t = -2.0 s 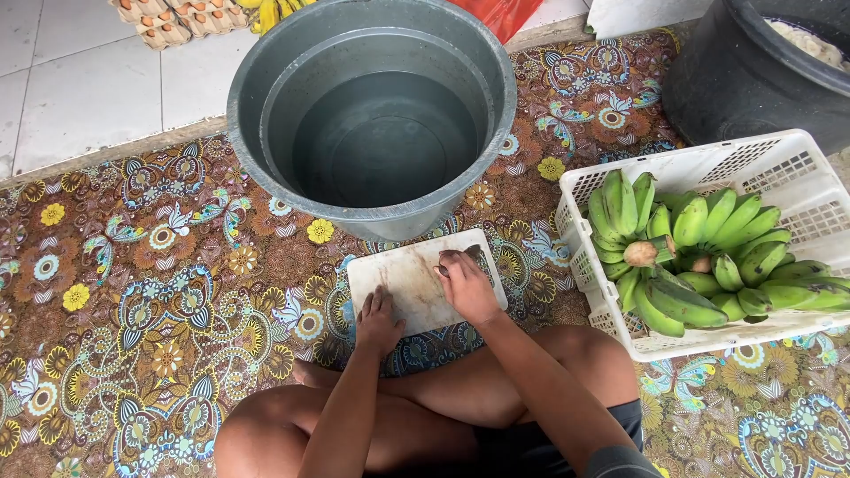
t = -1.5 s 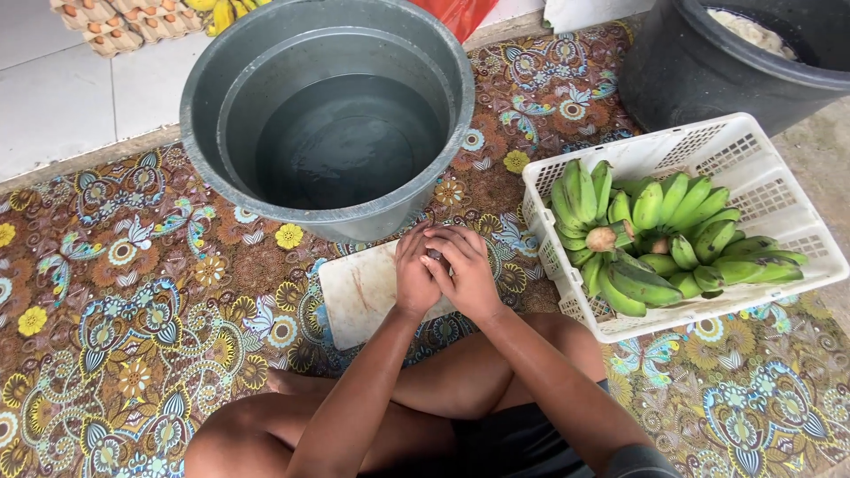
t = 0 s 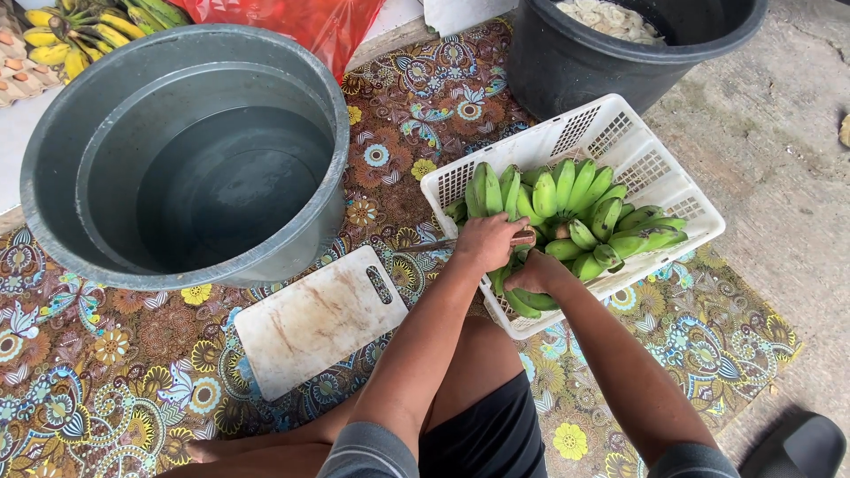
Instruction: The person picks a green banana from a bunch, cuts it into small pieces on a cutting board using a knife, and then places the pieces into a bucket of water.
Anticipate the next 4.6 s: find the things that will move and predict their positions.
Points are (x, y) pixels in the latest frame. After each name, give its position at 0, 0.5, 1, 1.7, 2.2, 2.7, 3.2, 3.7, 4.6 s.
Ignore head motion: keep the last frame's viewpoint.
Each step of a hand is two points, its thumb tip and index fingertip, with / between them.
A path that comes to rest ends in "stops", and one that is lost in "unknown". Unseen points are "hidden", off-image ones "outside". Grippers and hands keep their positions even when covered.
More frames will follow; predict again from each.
green banana: (534, 296) (525, 293) (513, 290) (523, 299) (523, 272) (524, 271) (530, 304) (576, 282) (302, 296)
left hand: (509, 246)/(526, 220) (507, 250)/(500, 233) (507, 248)/(498, 233) (509, 257)/(491, 235) (513, 253)/(499, 237) (513, 255)/(501, 240) (506, 250)/(497, 237) (521, 245)/(502, 233) (332, 312)/(321, 297)
right hand: (500, 292)/(528, 262) (497, 278)/(515, 279) (490, 271)/(505, 285) (492, 289)/(519, 278) (514, 289)/(534, 271) (535, 283)/(540, 274) (512, 290)/(532, 269) (568, 304)/(586, 276) (340, 315)/(328, 266)

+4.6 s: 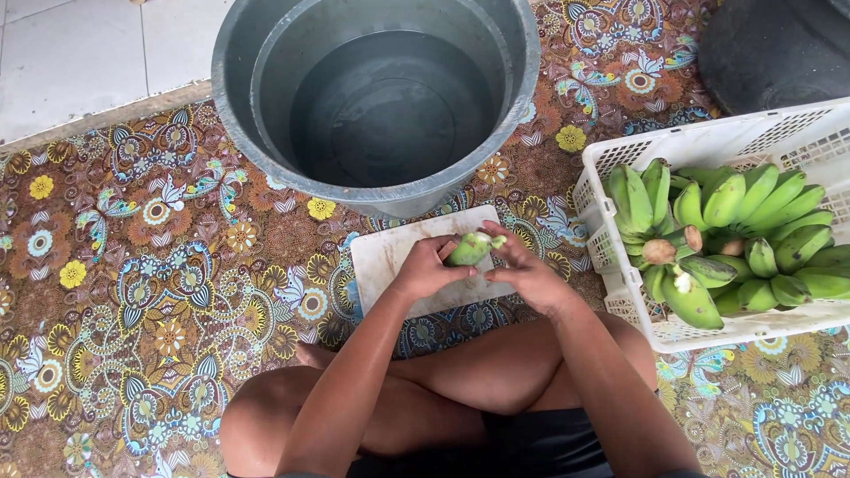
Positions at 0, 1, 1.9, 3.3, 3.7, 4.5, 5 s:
knife with wooden handle: hidden (436, 268) (460, 275) (428, 274) stops
green banana: (469, 250) (436, 281) (421, 289) (415, 272) (416, 272) (413, 272) (409, 268)
left hand: (477, 272)/(465, 253) (435, 281)/(425, 239) (420, 304)/(422, 277) (410, 286)/(405, 267) stops
right hand: (485, 278)/(482, 224) (456, 273)/(453, 265) (495, 297)/(499, 295) (447, 306)/(450, 294) (447, 304)/(452, 298) (444, 310)/(450, 307) (443, 308)/(450, 309)

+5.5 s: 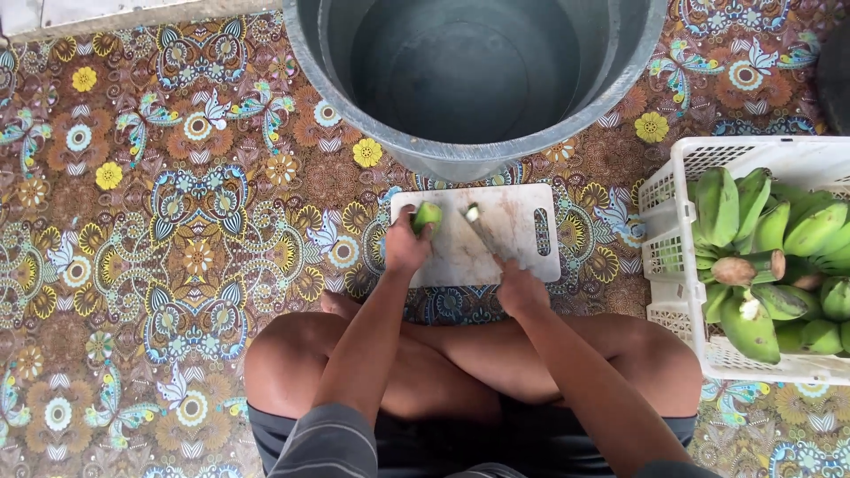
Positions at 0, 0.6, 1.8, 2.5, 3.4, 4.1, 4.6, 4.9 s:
knife with wooden handle: (483, 238) (489, 228) (475, 237) (467, 244) (465, 244) (463, 243) (462, 244) (464, 252)
green banana: (425, 218) (432, 239) (448, 246) (446, 239) (444, 240) (441, 239) (443, 238) (441, 231)
left hand: (430, 228)/(415, 210) (430, 241)/(417, 208) (449, 260)/(447, 240) (443, 245)/(449, 238) (443, 247)/(449, 239) (445, 246)/(450, 239) (446, 248)/(451, 238) (441, 243)/(443, 230)
right hand: (507, 276)/(514, 263) (495, 254)/(502, 257) (481, 274)/(486, 272) (479, 267)/(478, 277) (479, 267)/(476, 279) (474, 268)/(476, 282) (472, 264)/(475, 275) (475, 274)/(479, 283)

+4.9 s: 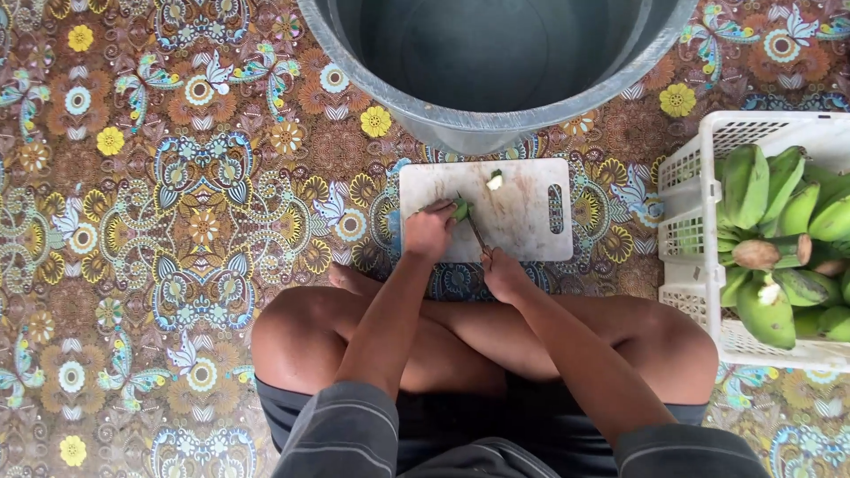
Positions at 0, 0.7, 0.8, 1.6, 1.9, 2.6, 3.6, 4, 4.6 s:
knife with wooden handle: (475, 231) (548, 215) (616, 218) outside outside outside outside outside outside
green banana: (453, 210) (462, 220) (478, 211) (477, 105) stops
small green banana: hidden hidden hidden hidden hidden (791, 197) (745, 179) (759, 180) (688, 209)
left hand: (452, 222)/(455, 209) (462, 238)/(463, 206) (478, 233)/(476, 194) (481, 80)/(480, 61) (507, 35)/(494, 49) (744, 229)/(782, 222) (742, 241)/(760, 212) (769, 250)/(738, 227) (708, 227)/(656, 224)
right hand: (486, 254)/(489, 263) (528, 247)/(534, 262) (577, 254)/(573, 255) (547, 44)/(565, 48) (565, 32)/(572, 54) outside/(833, 237) (835, 220)/(825, 249) (839, 213)/(829, 246) (820, 213)/(812, 241)

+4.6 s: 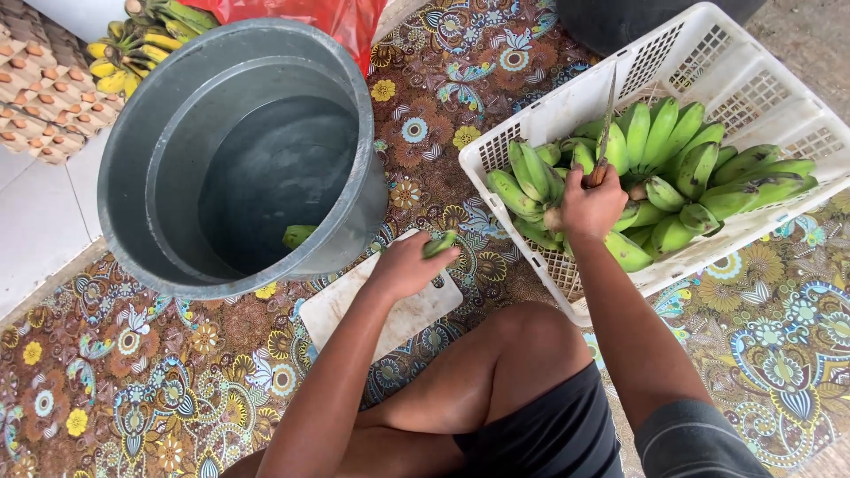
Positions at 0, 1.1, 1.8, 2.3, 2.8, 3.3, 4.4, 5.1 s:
knife with wooden handle: (607, 126) (423, 268) (422, 276) (387, 285) (373, 310) stops
small green banana: (437, 244) (351, 318) (352, 317) (353, 314) stops
left hand: (456, 249)/(433, 264) (352, 335)/(342, 314) (355, 332)/(342, 316) (355, 322)/(348, 311) (358, 321)/(351, 310) stops
right hand: (580, 169)/(590, 191) (426, 281)/(435, 281) (434, 291)/(445, 278) (401, 309)/(411, 308) (390, 331)/(398, 333) stops

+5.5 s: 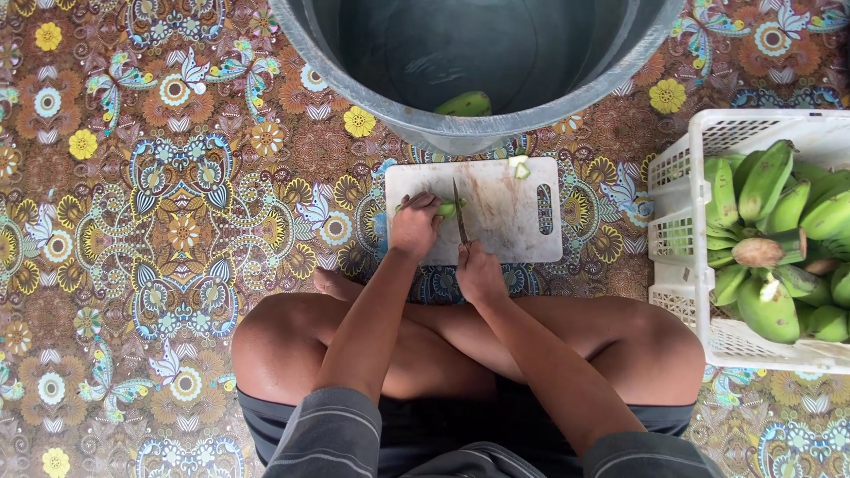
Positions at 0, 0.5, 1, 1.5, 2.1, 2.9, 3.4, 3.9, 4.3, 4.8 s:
small green banana: (442, 208) (442, 208) (440, 205) (439, 202) (439, 205) (437, 203) (438, 201) (436, 202) (435, 201) (413, 193)
left hand: (441, 219)/(440, 203) (440, 217)/(438, 200) (435, 216)/(436, 199) (434, 215)/(435, 201) (435, 219)/(435, 205) (444, 211)/(434, 194) (436, 211)/(431, 194) (436, 214)/(431, 196) (436, 212)/(431, 193) (415, 198)/(408, 182)
right hand: (464, 245)/(467, 257) (473, 234)/(477, 243) (473, 236)/(480, 248) (481, 243)/(488, 251) (471, 248)/(481, 261) (470, 225)/(475, 235) (463, 228)/(465, 241) (459, 235)/(462, 246) (455, 247)/(461, 260) (481, 228)/(497, 223)

